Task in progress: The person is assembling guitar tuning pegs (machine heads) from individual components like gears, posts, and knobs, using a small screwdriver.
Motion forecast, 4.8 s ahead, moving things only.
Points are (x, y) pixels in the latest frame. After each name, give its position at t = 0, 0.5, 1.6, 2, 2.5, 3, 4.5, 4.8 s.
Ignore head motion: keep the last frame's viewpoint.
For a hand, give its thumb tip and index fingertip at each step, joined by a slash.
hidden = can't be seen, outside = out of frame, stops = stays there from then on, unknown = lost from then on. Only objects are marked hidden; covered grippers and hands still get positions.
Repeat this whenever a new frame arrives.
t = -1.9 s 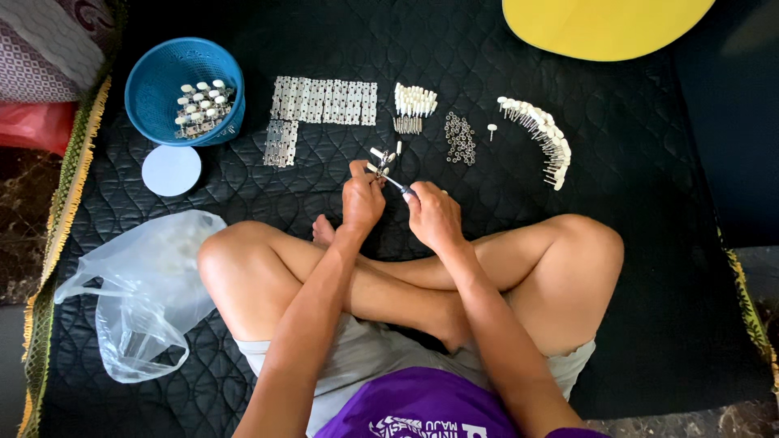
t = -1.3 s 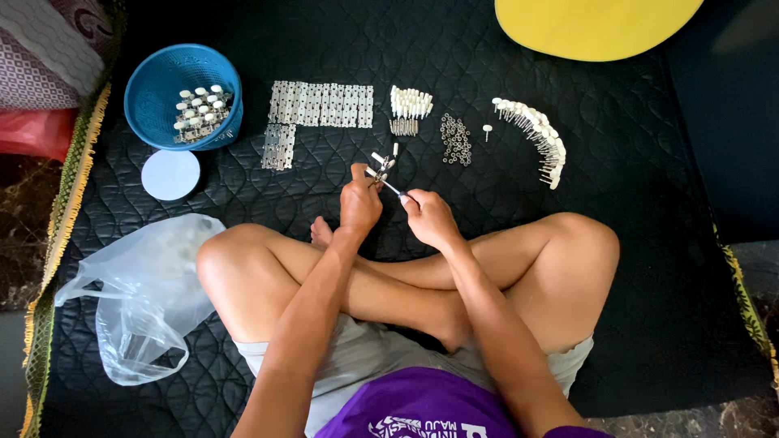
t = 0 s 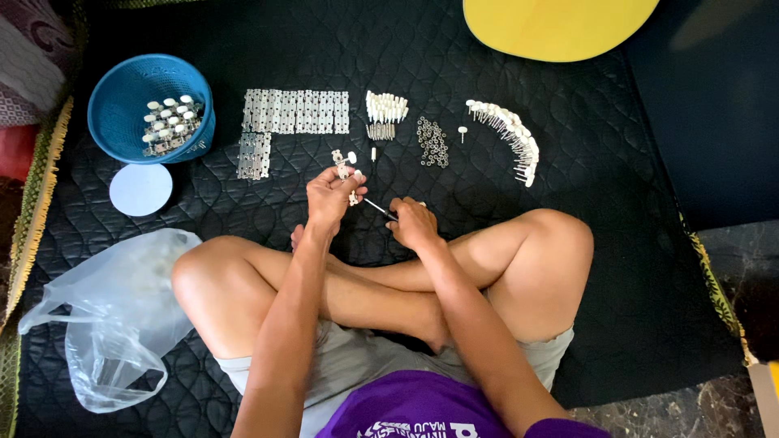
metal tuner plate with white knobs: (346, 178) (362, 177) (357, 172) (376, 181) (377, 180) (375, 180) stops
white tuning knob with metal shaft: (463, 131) (463, 131) (456, 141) (392, 196) (390, 201) (389, 201) (386, 200) (385, 196)
left hand: (360, 175)/(354, 171) (369, 176)/(371, 170) (361, 182)/(359, 158) (378, 190)/(381, 170) (378, 188)/(383, 171) (381, 196)/(379, 169) stops
right hand: (390, 224)/(392, 211) (467, 137)/(467, 119) (461, 144)/(461, 140) (395, 198)/(387, 192) (393, 199)/(384, 193) (393, 198)/(382, 195) (385, 198)/(383, 200) (386, 192)/(385, 207)

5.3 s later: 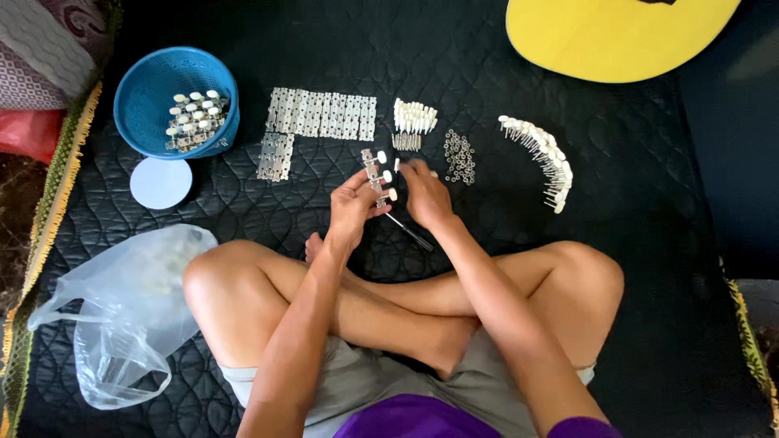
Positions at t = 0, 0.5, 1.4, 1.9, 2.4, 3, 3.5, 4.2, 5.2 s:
metal tuner plate with white knobs: (375, 179) (382, 174) (377, 182) (375, 185) (370, 184) (380, 193) (393, 212) (388, 217) (388, 210)
left hand: (378, 191)/(375, 168) (387, 189)/(386, 165) (382, 192)/(378, 174) (383, 192)/(379, 180) (382, 186)/(373, 182) (362, 180)/(368, 194) (403, 206)/(400, 201) (396, 214)/(397, 211) (392, 210)/(395, 214)
right hand: (410, 185)/(399, 169) (407, 181)/(404, 180) (385, 208)/(382, 198) (383, 206)/(384, 195) (384, 201)/(383, 190) (399, 193)/(395, 186) (410, 186)/(400, 186) (398, 196)/(393, 201) (470, 156)/(467, 147)

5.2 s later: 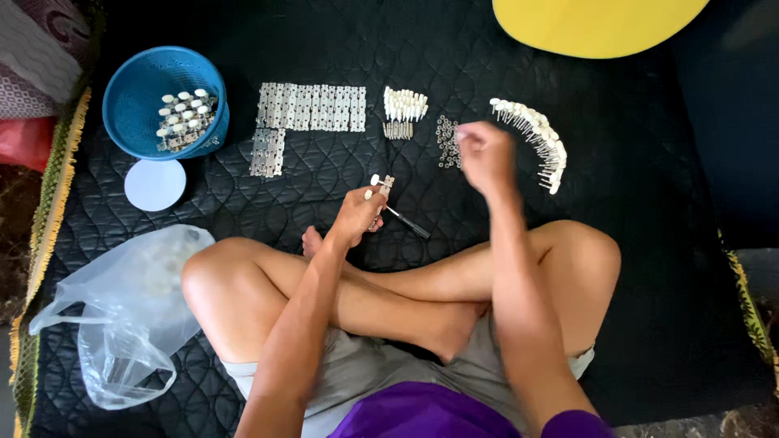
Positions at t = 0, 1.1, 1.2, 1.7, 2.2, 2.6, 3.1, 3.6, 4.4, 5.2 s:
small black-handled screwdriver: (408, 223) (408, 223) (408, 223) (408, 223) (408, 223) (408, 223) (408, 223) (408, 223) (408, 223) (423, 176)
small metal gear: hidden (462, 171) (461, 170) (434, 169) (392, 184) (393, 185) (395, 184) (393, 185) (385, 188) (386, 191)
left hand: (385, 199)/(389, 203) (387, 198)/(392, 197) (387, 197)/(392, 198) (388, 192)/(392, 190) (386, 187)/(391, 191) (386, 192)/(387, 180) (388, 191)/(392, 190) (387, 193)/(393, 196) (385, 197)/(388, 208) (386, 202)/(386, 211)
right hand: (460, 140)/(456, 132) (464, 170)/(463, 170) (465, 170)/(464, 169) (435, 168)/(437, 164) (391, 184)/(390, 182) (391, 184)/(391, 184) (392, 184)/(392, 185) (390, 187)/(391, 188) (410, 186)/(410, 182) (442, 186)/(432, 172)

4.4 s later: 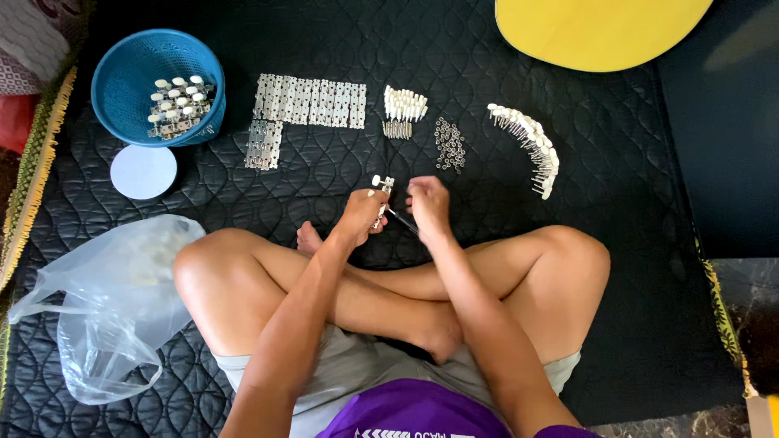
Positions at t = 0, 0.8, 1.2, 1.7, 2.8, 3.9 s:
metal tuner plate with white knobs: (381, 202) (381, 205) (382, 210) (383, 210) (383, 191) (366, 179)
small black-handled screwdriver: (404, 221) (430, 175) (425, 190) (422, 191) (414, 192) (401, 187)
white tuning knob with metal shaft: (376, 181) (378, 183) (382, 187) (381, 188) (380, 179) (363, 168)
left hand: (387, 196)/(389, 206) (387, 200)/(387, 210) (389, 206)/(388, 215) (390, 205)/(388, 215) (381, 193)/(380, 189) (369, 181)/(357, 167)
right hand: (412, 186)/(412, 181) (447, 186)/(437, 172) (436, 195)/(425, 191) (432, 197)/(423, 193) (420, 197)/(417, 194) (412, 195)/(412, 190)

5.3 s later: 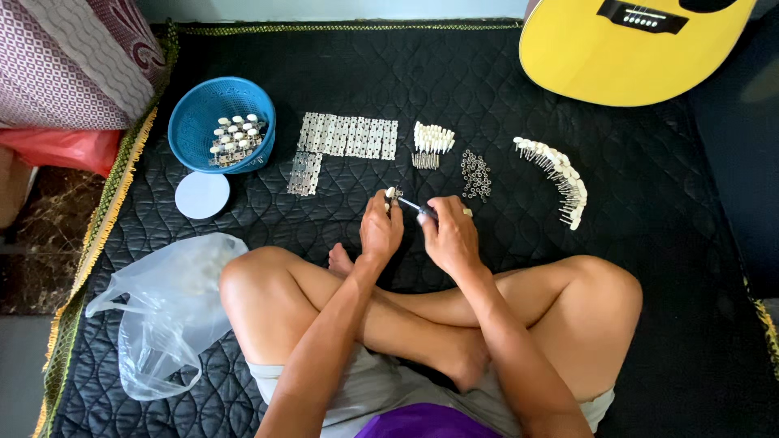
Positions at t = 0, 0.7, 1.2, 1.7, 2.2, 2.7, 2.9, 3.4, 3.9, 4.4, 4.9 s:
metal tuner plate with white knobs: (393, 202) (394, 199) (392, 200) (393, 201) (395, 201) (396, 203) (394, 201) (400, 216) (414, 229) (408, 213) (407, 219)
small black-handled screwdriver: (422, 211) (424, 208) (421, 210) (423, 210) (424, 212) (424, 218) (423, 215) (434, 238) (445, 251) stops
white tuning knob with metal shaft: (391, 192) (391, 192) (390, 193) (392, 193) (394, 194) (395, 197) (392, 191) (397, 193) (401, 212) (404, 192) (412, 198)
left hand: (395, 204)/(385, 192) (395, 204)/(385, 190) (394, 205)/(384, 191) (395, 206)/(384, 190) (396, 207)/(384, 191) (398, 210)/(386, 189) (393, 202)/(387, 187) (400, 205)/(410, 202) (414, 215)/(414, 205) (402, 198)/(403, 185) (408, 205)/(407, 193)
right hand: (425, 217)/(430, 207) (435, 215)/(432, 208) (428, 220)/(431, 207) (429, 218)/(434, 214) (429, 219)/(431, 215) (428, 220)/(426, 218) (425, 217)/(425, 217) (435, 245)/(438, 240) (429, 222)/(425, 217) (420, 216)/(418, 210) (418, 220)/(418, 214)

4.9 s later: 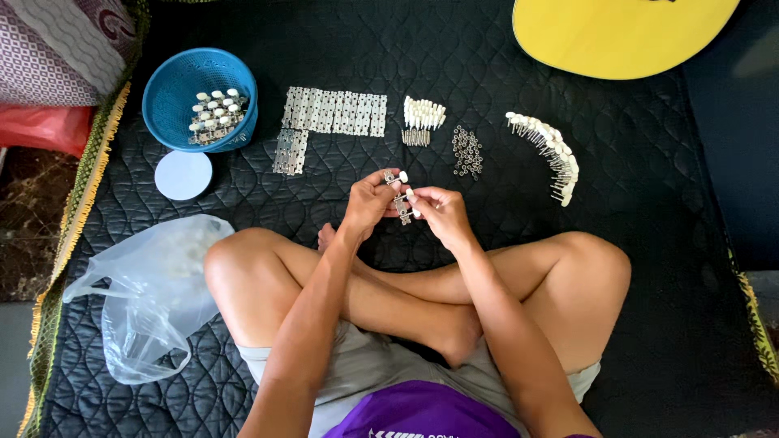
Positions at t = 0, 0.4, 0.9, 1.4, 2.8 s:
metal tuner plate with white knobs: (398, 198) (399, 202) (403, 208) (410, 192) (416, 192)
white tuning knob with metal shaft: (403, 176) (411, 186) (416, 195) (427, 185) (430, 179)
left hand: (399, 184)/(398, 171) (400, 188)/(404, 174) (409, 196)/(413, 183) (411, 207)/(402, 168) (408, 192)/(416, 184)
right hand: (409, 199)/(409, 193) (410, 191)/(411, 185) (412, 193)/(410, 190) (425, 185)/(423, 180) (424, 187)/(425, 170)

